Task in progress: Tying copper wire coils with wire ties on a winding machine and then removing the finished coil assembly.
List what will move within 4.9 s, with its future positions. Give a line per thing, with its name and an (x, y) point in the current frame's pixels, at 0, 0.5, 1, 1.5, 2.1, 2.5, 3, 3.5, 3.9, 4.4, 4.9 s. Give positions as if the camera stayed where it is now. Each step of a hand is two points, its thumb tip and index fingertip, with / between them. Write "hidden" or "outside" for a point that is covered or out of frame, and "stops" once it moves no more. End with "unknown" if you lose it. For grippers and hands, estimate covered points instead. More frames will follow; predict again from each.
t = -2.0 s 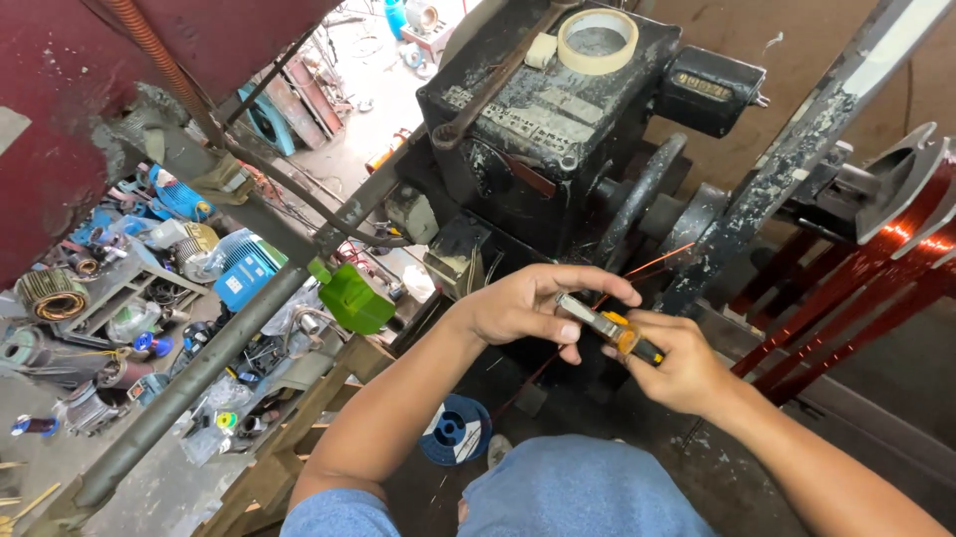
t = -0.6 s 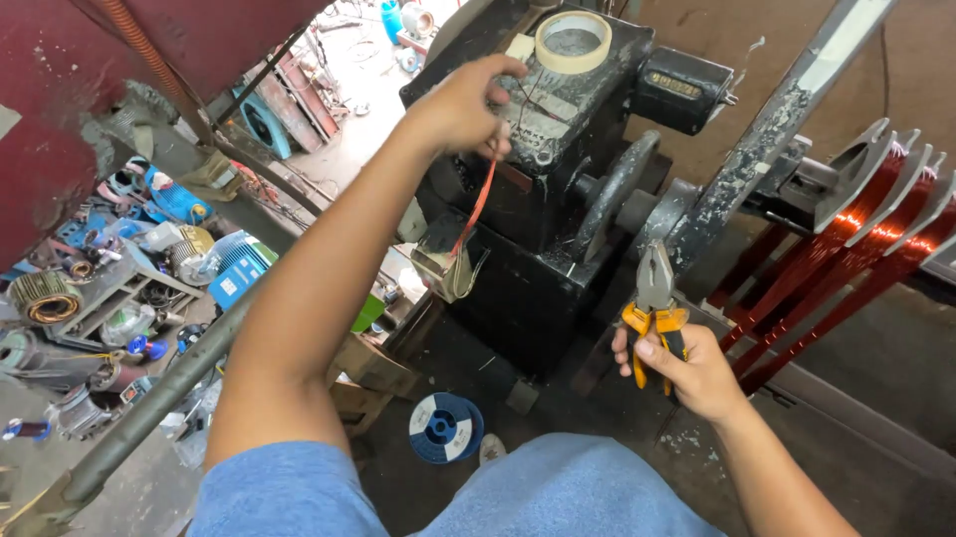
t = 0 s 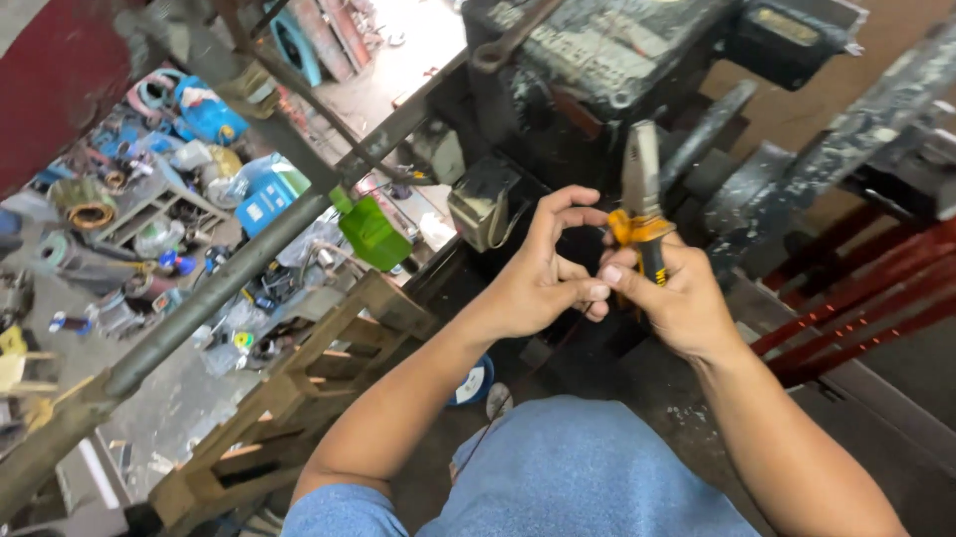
orange-handled pliers: (641, 224) (684, 194) (622, 314) (610, 308) (666, 324) (663, 333) (627, 162) (505, 256) (477, 278) (478, 273) (616, 190)
long copper wire: (593, 291) (568, 303) (573, 285) (568, 292) (502, 138) (506, 149) (510, 219) (486, 302) (465, 315) (466, 316) (522, 277)
short copper wire tie: hidden hidden hidden (629, 216) (610, 29) (620, 41) (611, 24) hidden hidden hidden hidden
left hand: (602, 284)/(591, 193) (549, 310)/(597, 286) (567, 284)/(612, 249) (574, 283)/(623, 242) (553, 81)/(604, 58) (526, 101)/(590, 23) (519, 230)/(521, 193) (476, 301)/(461, 269) (460, 315)/(437, 294) (458, 325)/(443, 311) (487, 311)/(506, 300)
right hand: (602, 272)/(606, 258) (653, 235)/(658, 228) (623, 348)/(625, 355) (600, 346)/(618, 359) (659, 349)/(643, 362) (652, 357)/(636, 357) (580, 209)/(589, 210) (492, 302)/(485, 280) (471, 323)/(473, 320) (470, 317)/(473, 314) (569, 232)/(584, 238)

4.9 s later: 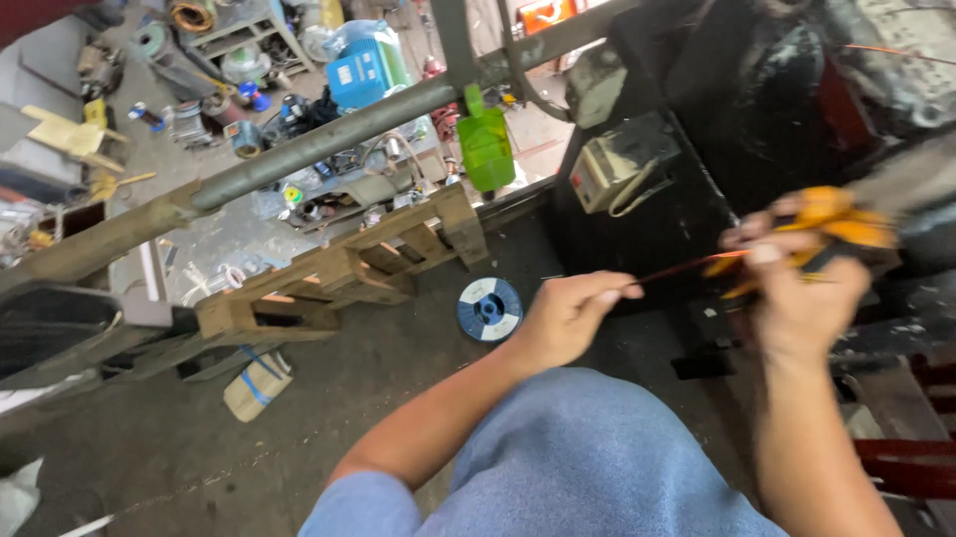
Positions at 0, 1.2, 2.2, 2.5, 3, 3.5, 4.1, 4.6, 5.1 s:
orange-handled pliers: (844, 224) outside (835, 348) (853, 331) (865, 320) (952, 330) outside outside (850, 250)
long copper wire: (669, 270) outside (771, 313) (779, 327) (762, 301) (728, 81) hidden hidden (783, 287)
left hand: (614, 289)/(635, 285) (871, 227)/(877, 239) (845, 288)/(929, 267) (875, 310)/(947, 278) (870, 270)/outside (846, 25)/(892, 31) (845, 73)/(900, 98) (846, 56)/outside (782, 267)/(883, 185)
right hand: (753, 245)/(766, 259) outside (829, 392)/(810, 390) (841, 368)/(838, 374) (826, 348)/(821, 371) (912, 352)/(878, 343) outside/(926, 316) (951, 340)/(907, 331) (780, 287)/(789, 265)

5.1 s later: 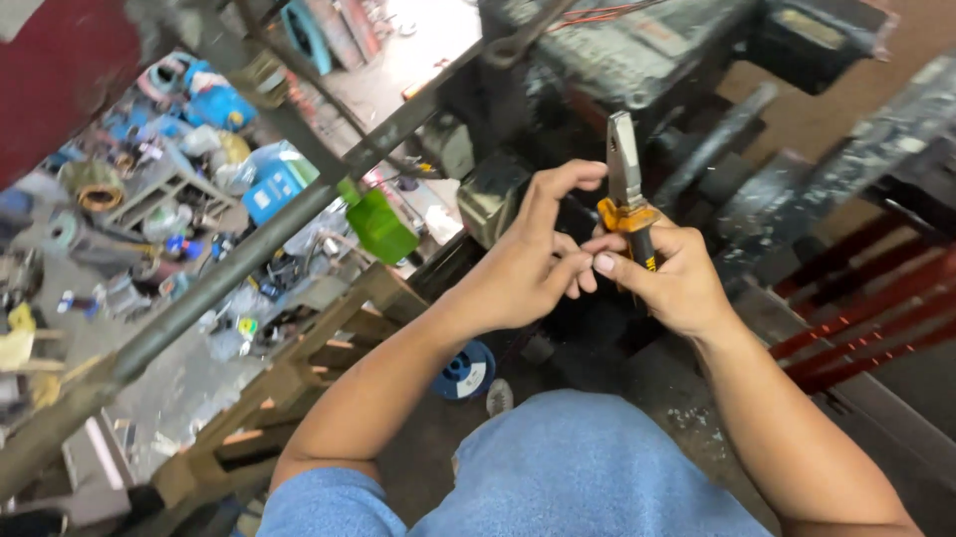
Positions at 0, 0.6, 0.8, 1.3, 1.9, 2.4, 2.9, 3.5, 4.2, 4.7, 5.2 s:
orange-handled pliers: (629, 213) (616, 198) (637, 278) (567, 325) (566, 329) (650, 290) outside (717, 39) (503, 274) (522, 222) (562, 267)
long copper wire: (589, 261) (531, 298) (503, 296) (498, 337) (507, 345) (509, 334) (473, 324) (477, 316) (482, 306) (493, 290) (462, 288)
short copper wire tie: hidden hidden hidden hidden (575, 253) (557, 241) (607, 10) (603, 17) hidden hidden hidden
left hand: (574, 247)/(596, 165) (509, 319)/(559, 298) (495, 314)/(537, 281) (515, 309)/(564, 266) (528, 317)/(576, 273) (508, 325)/(560, 274) (495, 290)/(514, 261) (465, 305)/(475, 279) (481, 319)/(460, 293) (474, 330)/(502, 312) (455, 292)/(483, 258)
right hand: (596, 261)/(597, 241) (587, 242)/(591, 242) (631, 309)/(611, 287) (570, 360)/(578, 363) (555, 350)/(569, 357) (631, 324)/(588, 294) (652, 12)/(663, 13) (662, 104)/(675, 83) (493, 311)/(491, 306) (498, 252)/(512, 257) (542, 294)/(547, 295)

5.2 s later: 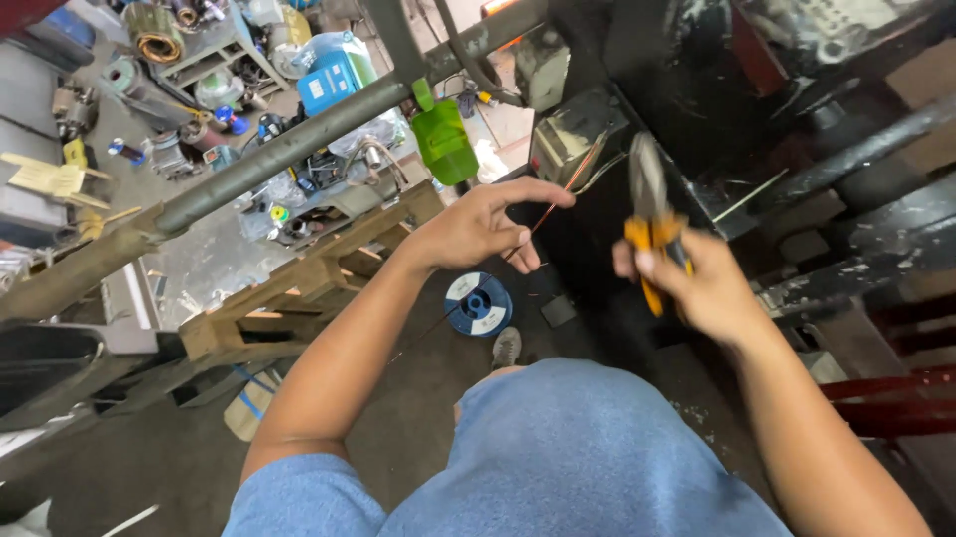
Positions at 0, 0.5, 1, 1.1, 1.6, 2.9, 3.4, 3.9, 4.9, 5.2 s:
orange-handled pliers: (654, 233) (588, 283) (577, 274) (578, 269) (612, 285) (681, 164) outside (604, 228) (635, 204) (614, 295)
long copper wire: (538, 227) (561, 231) (544, 258) (546, 255) hidden hidden hidden hidden hidden hidden
short copper wire tie: hidden hidden hidden (586, 203) (643, 195) (635, 165) outside outside hidden hidden
left hand: (529, 230)/(571, 200) (534, 250)/(592, 208) (545, 259)/(595, 207) (546, 255)/(594, 204) (573, 252)/(639, 202) (599, 243)/(650, 198) (553, 247)/(581, 203) (547, 265)/(561, 197) (510, 282)/(551, 274) (486, 263)/(541, 250)
right hand: (622, 256)/(626, 259) (583, 306)/(601, 317) (575, 298)/(582, 303) (576, 304)/(586, 297) (587, 323)/(595, 313) (629, 215)/(639, 180) outside (600, 254)/(598, 222) (598, 227)/(619, 209) (601, 320)/(600, 300)

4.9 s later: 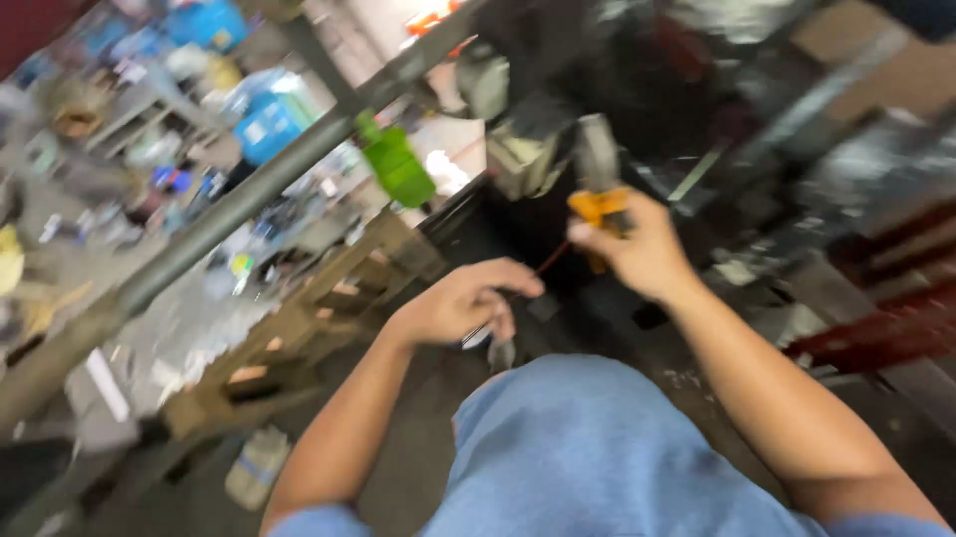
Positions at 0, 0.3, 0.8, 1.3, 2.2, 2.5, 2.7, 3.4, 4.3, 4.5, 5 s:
orange-handled pliers: (600, 204) (596, 295) (524, 300) (521, 301) (624, 159) outside outside hidden hidden hidden hidden
long copper wire: hidden hidden hidden hidden (473, 304) (476, 318) (462, 323) hidden (443, 275) (484, 266) (575, 288)
short copper wire tie: hidden hidden hidden (523, 235) (536, 183) (664, 32) outside hidden hidden hidden hidden
left hand: (497, 303)/(536, 288) (469, 289)/(521, 267) (484, 293)/(525, 262) (485, 299)/(522, 262) (475, 302)/(497, 261) (476, 310)/(490, 289) (464, 315)/(476, 293) (454, 314)/(460, 284) (413, 245)/(411, 212) (445, 240)/(448, 214) (518, 210)/(521, 186)
right hand: (570, 233)/(587, 211) (592, 321)/(586, 301) (536, 325)/(525, 302) (524, 335)/(524, 320) (603, 192)/(611, 180) outside outside outside (461, 288)/(457, 294) (499, 272)/(496, 278) (602, 203)/(599, 209)

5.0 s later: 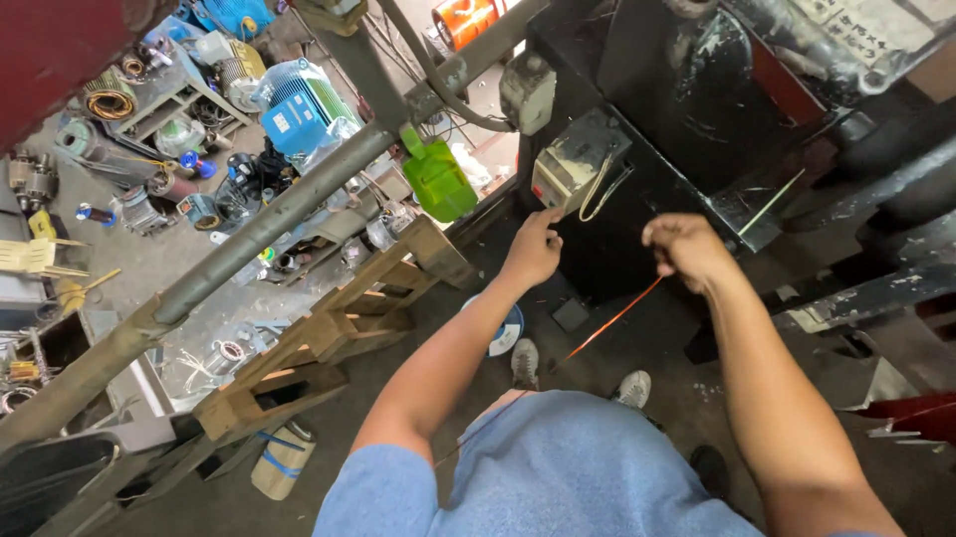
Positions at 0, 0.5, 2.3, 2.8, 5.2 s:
long copper wire: (615, 318) (611, 262) hidden hidden hidden
left hand: (559, 237)/(562, 210) (585, 235)/(582, 240) (516, 314)/(521, 311) (700, 371)/(698, 340) outside
right hand: (648, 230)/(644, 236) (606, 202)/(602, 204) outside outside outside

